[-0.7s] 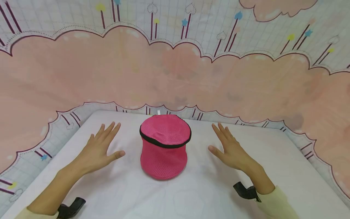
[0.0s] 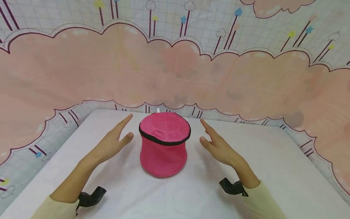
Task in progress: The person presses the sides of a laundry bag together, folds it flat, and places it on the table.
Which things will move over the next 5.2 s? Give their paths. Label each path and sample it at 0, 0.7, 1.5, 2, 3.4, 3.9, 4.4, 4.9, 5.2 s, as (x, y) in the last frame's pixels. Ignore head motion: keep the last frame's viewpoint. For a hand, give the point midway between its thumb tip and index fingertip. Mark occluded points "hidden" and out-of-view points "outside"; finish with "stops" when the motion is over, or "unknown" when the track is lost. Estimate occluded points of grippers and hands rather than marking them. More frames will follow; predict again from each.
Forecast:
right hand: (196, 129) (183, 126) (175, 129) (174, 130) (173, 132) (173, 134) (172, 136) (172, 137) (171, 139)

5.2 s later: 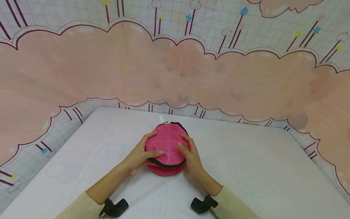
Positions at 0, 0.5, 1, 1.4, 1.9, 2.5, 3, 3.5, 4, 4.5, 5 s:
left hand: (157, 141) (157, 143) (157, 142) (158, 143) (157, 143) (151, 134) (159, 142) (161, 147) stops

